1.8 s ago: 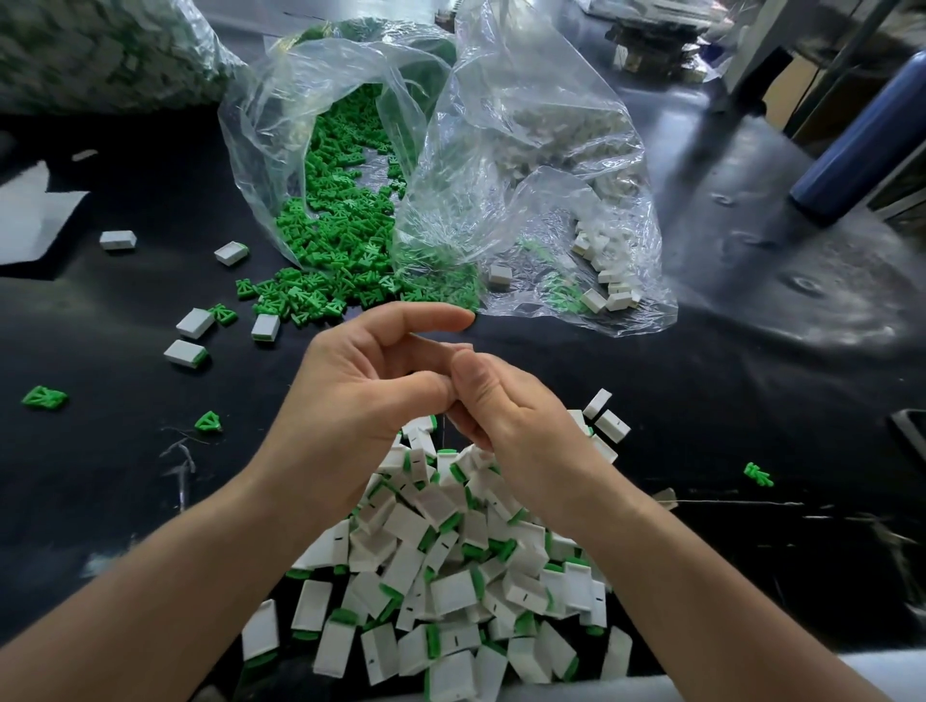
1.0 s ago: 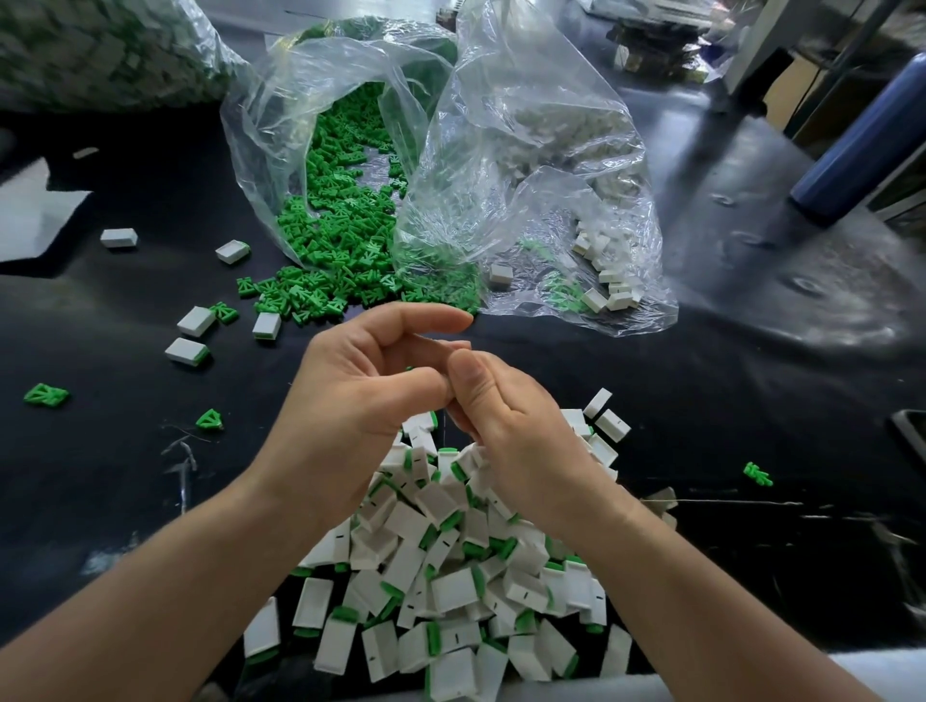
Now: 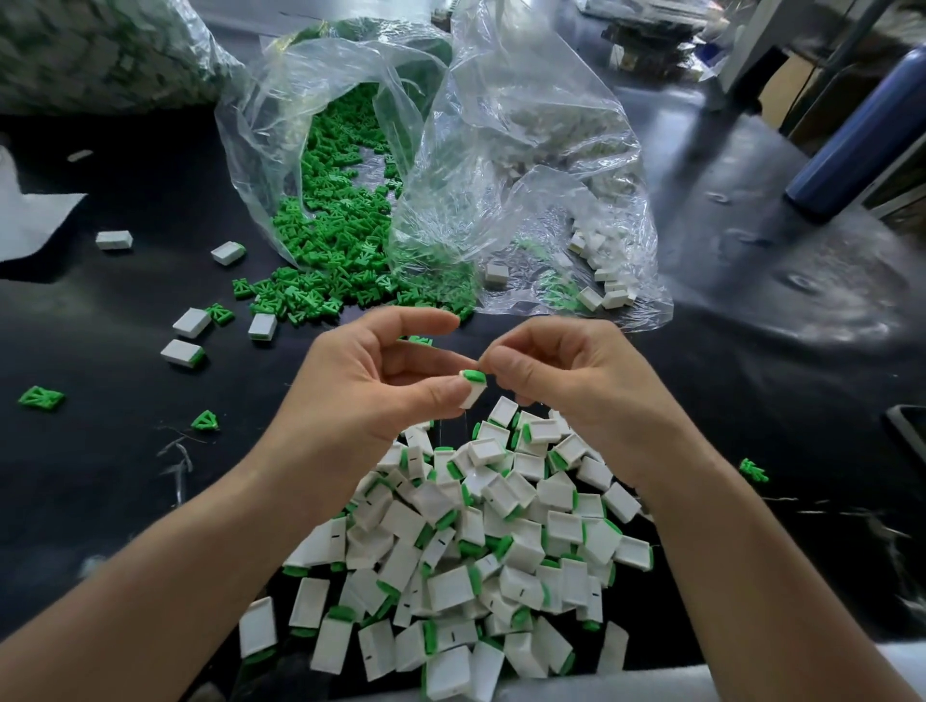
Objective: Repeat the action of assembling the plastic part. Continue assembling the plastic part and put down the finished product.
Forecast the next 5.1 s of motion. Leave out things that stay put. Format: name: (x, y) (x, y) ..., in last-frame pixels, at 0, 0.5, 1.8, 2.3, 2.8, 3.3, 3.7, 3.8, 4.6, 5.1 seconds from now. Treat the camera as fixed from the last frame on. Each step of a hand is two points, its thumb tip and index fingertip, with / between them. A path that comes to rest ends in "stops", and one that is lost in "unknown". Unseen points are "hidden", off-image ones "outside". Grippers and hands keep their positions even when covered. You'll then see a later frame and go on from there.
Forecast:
white plastic housing: hidden hidden (512, 344) (424, 340) (392, 314) (404, 322) (420, 337) (427, 341) (445, 368) (447, 378)
green plastic insert: hidden hidden hidden hidden hidden (434, 386) (473, 359) (484, 351) (465, 364) (457, 375)
left hand: (477, 398)/(473, 323) (482, 406)/(478, 333) (459, 376)/(462, 333) (425, 338)/(435, 306) (391, 309)/(400, 293) (404, 320)/(411, 302) (431, 340)/(429, 323) (436, 344)/(435, 330) (460, 373)/(458, 345) (457, 381)/(455, 345)
right hand: (473, 356)/(472, 374) (463, 381)/(474, 398) (509, 352)/(502, 309) (455, 361)/(447, 342) (397, 385)/(380, 351) (420, 386)/(409, 364) (451, 372)/(438, 371) (458, 356)/(455, 356) (451, 371)/(455, 353) (453, 372)/(463, 402)

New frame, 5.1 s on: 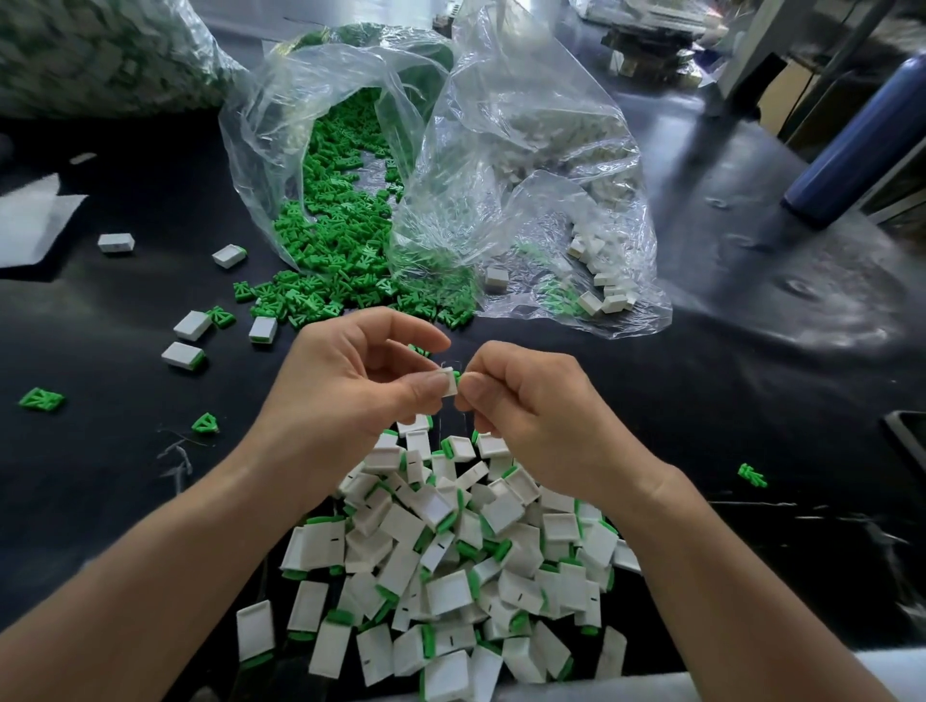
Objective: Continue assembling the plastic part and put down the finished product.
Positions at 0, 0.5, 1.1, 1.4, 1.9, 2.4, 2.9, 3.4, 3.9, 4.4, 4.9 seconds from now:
white plastic housing: (447, 382) (450, 416) (456, 372) (461, 367) (456, 371) (463, 384) hidden hidden hidden (436, 378) (440, 556)
green plastic insert: (457, 379) (465, 373) (476, 365) (479, 361) (469, 366) (462, 371) hidden hidden hidden (451, 359) (429, 579)
left hand: (457, 385)/(455, 349) (461, 416)/(483, 353) (458, 378)/(457, 318) (464, 377)/(473, 319) (483, 390)/(476, 319) (478, 390)/(474, 327) (461, 389)/(476, 328) (468, 395)/(469, 313) (455, 392)/(466, 308) (440, 361)/(442, 295) (399, 307)/(408, 286)
right hand: (453, 376)/(462, 406) (453, 406)/(472, 425) (471, 328)/(464, 410) (484, 320)/(400, 397) (469, 330)/(392, 408) (470, 343)/(446, 406) (456, 347)/(435, 423) (456, 352)/(403, 371) (445, 334)/(415, 385) (486, 320)/(442, 396) (509, 319)/(507, 354)

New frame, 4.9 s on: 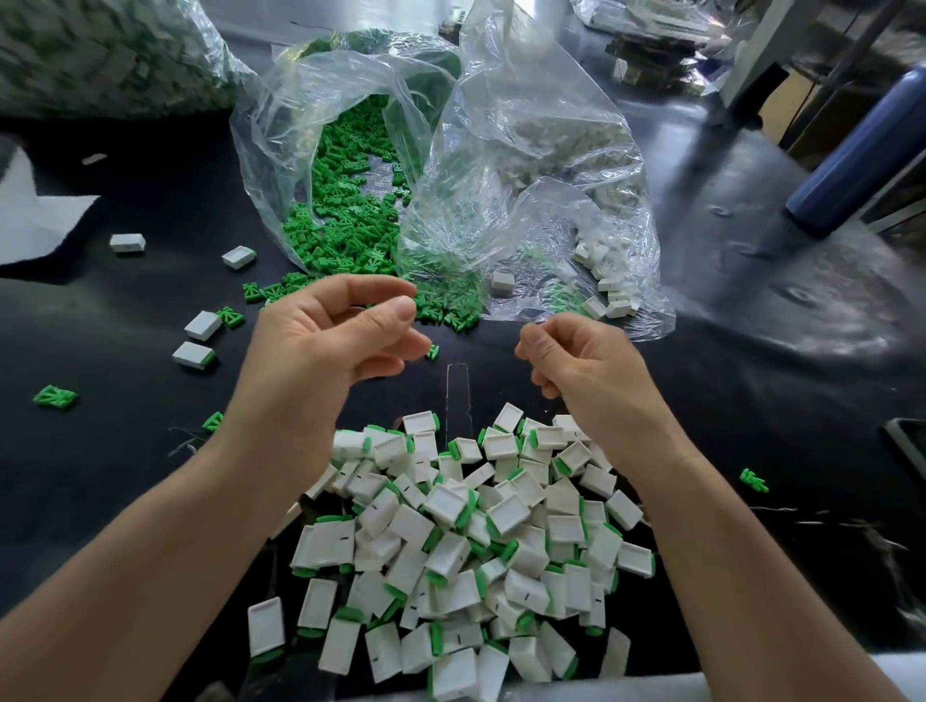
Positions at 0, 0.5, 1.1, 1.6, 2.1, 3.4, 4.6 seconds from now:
white plastic housing: hidden hidden (597, 413) (447, 368) (432, 365) (441, 362) (443, 401)
green plastic insert: (431, 352) (431, 352) (431, 352) (431, 352) hidden (455, 357) (455, 403)
left hand: (412, 310)/(420, 290) (398, 303)/(402, 286) (401, 310)/(405, 291) (455, 392)/(456, 342) (443, 372)/(456, 335) (458, 367)/(461, 348) (460, 407)/(470, 353)
right hand: (516, 323)/(514, 358) (528, 340)/(520, 340) (586, 405)/(580, 397) (455, 358)/(449, 353) (429, 345)/(432, 340) (453, 353)/(448, 343) (457, 398)/(471, 420)

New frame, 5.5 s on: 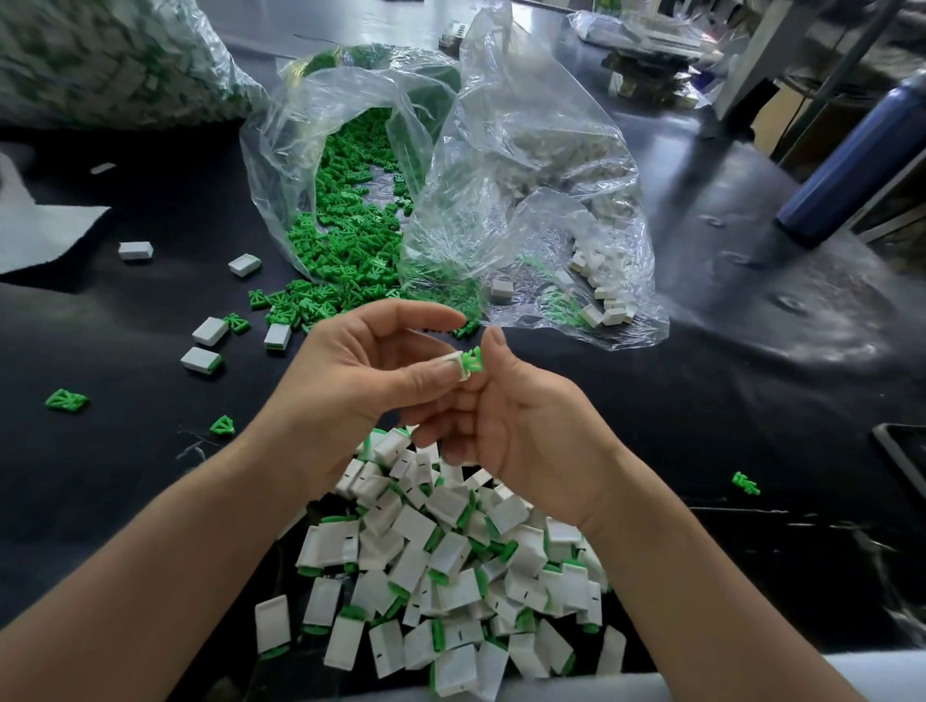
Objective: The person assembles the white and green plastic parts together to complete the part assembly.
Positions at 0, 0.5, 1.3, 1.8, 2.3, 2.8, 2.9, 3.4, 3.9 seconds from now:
white plastic housing: (454, 365) (455, 371) (463, 380) (457, 385) (457, 386) (457, 388) (457, 390) hidden hidden
green plastic insert: (472, 360) (468, 370) (461, 370) (458, 371) (456, 372) (454, 373) (457, 371) hidden hidden
left hand: (459, 379)/(471, 329) (470, 385)/(485, 335) (461, 382)/(476, 337) (463, 389)/(472, 342) (457, 393)/(471, 342) (459, 387)/(468, 331) (462, 382)/(465, 331) (452, 415)/(455, 376) (472, 495)/(446, 431)
right hand: (482, 329)/(401, 399) (470, 345)/(398, 394) (466, 348)/(440, 396) (456, 350)/(428, 406) (449, 355)/(449, 406) (457, 343)/(426, 409) (461, 334)/(437, 420) (482, 382)/(496, 422) (666, 538)/(593, 531)

